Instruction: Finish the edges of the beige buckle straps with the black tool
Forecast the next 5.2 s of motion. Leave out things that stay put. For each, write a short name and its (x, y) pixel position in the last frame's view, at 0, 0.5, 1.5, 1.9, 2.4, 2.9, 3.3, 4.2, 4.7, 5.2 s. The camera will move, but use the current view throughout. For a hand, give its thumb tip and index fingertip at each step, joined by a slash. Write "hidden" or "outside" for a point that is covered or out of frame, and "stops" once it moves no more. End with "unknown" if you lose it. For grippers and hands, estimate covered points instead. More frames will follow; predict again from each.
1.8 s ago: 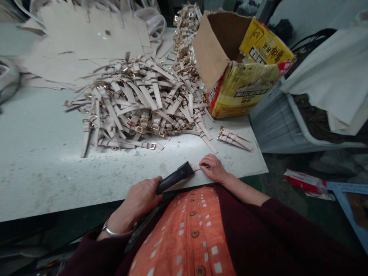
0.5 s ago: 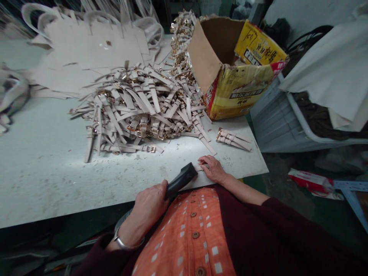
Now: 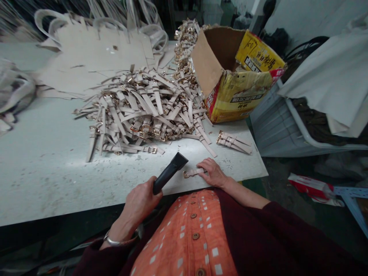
black handheld nozzle tool: (170, 172) (165, 180) (163, 186) (164, 184) (167, 181) (167, 183) (168, 183) (180, 179) (180, 177) (169, 180)
beige buckle strap: (194, 172) (229, 145) (230, 149) stops
beige buckle strap: hidden hidden (193, 170) (188, 171) (189, 171) (186, 171) (187, 170) (181, 171) (196, 169) (193, 171)
left hand: (159, 192)/(158, 188) (154, 198)/(153, 193) (151, 206)/(151, 201) (148, 202)/(150, 196) (151, 200)/(154, 191) (150, 201)/(153, 193) (151, 202)/(154, 195) (162, 194)/(165, 188) (164, 191)/(165, 184) (153, 197)/(154, 189)
right hand: (201, 174)/(197, 168) (231, 146)/(232, 142) (204, 169)/(202, 169) (190, 175)/(188, 170) (189, 172)/(187, 171) (189, 171)/(187, 172) (188, 166)/(189, 167) (200, 172)/(192, 164) (200, 173)/(193, 161) (195, 175)/(192, 163)

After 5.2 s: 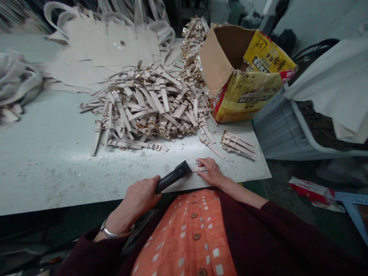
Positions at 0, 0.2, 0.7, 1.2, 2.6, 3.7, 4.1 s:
black handheld nozzle tool: (174, 176) (182, 168) (167, 173) (170, 176) (181, 180) (181, 176) (181, 176)
beige buckle strap: (198, 169) (198, 169) (234, 152) (237, 154) stops
beige buckle strap: (211, 147) (211, 147) (211, 147) (204, 143) (198, 168) (200, 167) (202, 167)
left hand: (158, 193)/(159, 185) (167, 187)/(167, 180) (156, 191)/(156, 185) (158, 196)/(158, 190) (163, 195)/(166, 189) (164, 192)/(165, 186) (163, 193)/(164, 185)
right hand: (198, 173)/(197, 161) (198, 173)/(196, 161) (233, 153)/(234, 148) (202, 147)/(202, 144) (198, 171)/(195, 168) (202, 171)/(196, 159) (202, 171)/(195, 160)

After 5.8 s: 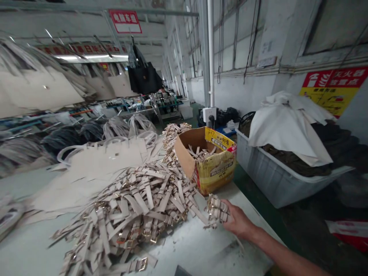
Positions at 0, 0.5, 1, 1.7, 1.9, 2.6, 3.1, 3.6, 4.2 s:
bunch of beige buckle straps: (220, 212) (201, 145) hidden hidden hidden hidden hidden hidden hidden
beige buckle strap: (199, 214) (199, 214) (196, 209) (204, 270) (204, 275) stops
right hand: (225, 218)/(216, 199) (197, 153)/(194, 139) (197, 209)/(194, 204) (206, 275)/(202, 269) outside/(204, 273) outside/(203, 274) outside/(205, 275) (205, 270)/(206, 272) (204, 272)/(204, 275)

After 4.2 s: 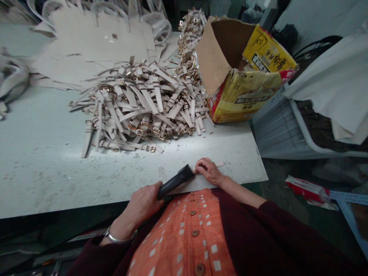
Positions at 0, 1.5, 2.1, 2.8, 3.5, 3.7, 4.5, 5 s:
black handheld nozzle tool: (175, 182) (180, 174) (177, 184) (181, 184) (189, 179) (183, 175) (174, 189) (179, 182)
beige buckle strap: (197, 169) (201, 169) (201, 171) (203, 172) (208, 173) (204, 175) (201, 176) (198, 179)
left hand: (158, 199)/(161, 189) (166, 192)/(166, 185) (159, 200)/(162, 192) (165, 198)/(166, 191) (170, 194)/(171, 187) (166, 192)/(167, 186) (159, 206)/(160, 200) (167, 201)/(164, 196)
right hand: (197, 168)/(197, 170) (202, 172)/(200, 166) (203, 174)/(201, 172) (204, 178)/(204, 179) (205, 178)/(203, 172) (204, 178)/(205, 173) (204, 177)/(202, 177) (204, 180)/(202, 178)

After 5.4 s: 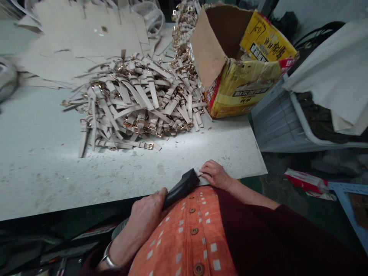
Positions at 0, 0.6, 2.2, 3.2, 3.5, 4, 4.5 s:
black handheld nozzle tool: (181, 189) (185, 184) (156, 190) (163, 189) (161, 190) stops
beige buckle strap: (200, 174) (203, 173) (220, 146) stops
beige buckle strap: hidden hidden hidden (186, 172) (181, 169) (183, 162) (183, 162)
handful of beige buckle straps: hidden hidden hidden (187, 149) (183, 149) (175, 152) (178, 151)
left hand: (165, 206)/(165, 201) (176, 198)/(171, 194) (142, 211)/(145, 200) (150, 210)/(152, 203) (149, 210)/(151, 205) stops
right hand: (202, 175)/(200, 174) (201, 173)/(199, 172) (203, 128)/(202, 123) (200, 164)/(197, 144) (186, 174)/(185, 153) (193, 154)/(184, 146) (198, 143)/(191, 139)

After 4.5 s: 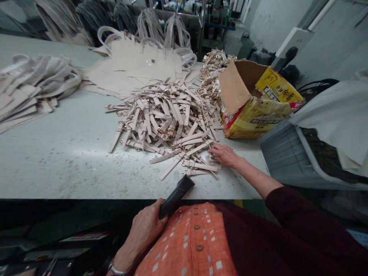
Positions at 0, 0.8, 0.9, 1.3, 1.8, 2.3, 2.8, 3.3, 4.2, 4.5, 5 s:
beige buckle strap: (197, 172) (197, 172) (197, 172) (197, 172) (197, 172) (197, 172) (197, 172) (197, 172) (191, 169) (191, 168) (194, 180)
beige buckle strap: (165, 156) (165, 156) (165, 156) (165, 156) (165, 156) (165, 156) (159, 162) (169, 141) hidden hidden hidden
left hand: (163, 214)/(165, 209) (162, 215)/(164, 209) (162, 215)/(164, 210) (163, 215)/(164, 211) (163, 214)/(164, 211) (163, 216)/(163, 212) (162, 216)/(162, 213) (163, 214)/(163, 212) (163, 212)/(163, 209) (163, 213)/(163, 209) (157, 217)/(157, 212)
right hand: (214, 157)/(209, 152) (197, 155)/(194, 151) (199, 152)/(196, 146) (199, 146)/(200, 147) (207, 147)/(211, 135) (198, 148)/(191, 140) (170, 167)/(160, 158) (175, 146)/(173, 147) (198, 172)/(193, 168) (198, 171)/(196, 166) (198, 183)/(196, 176)

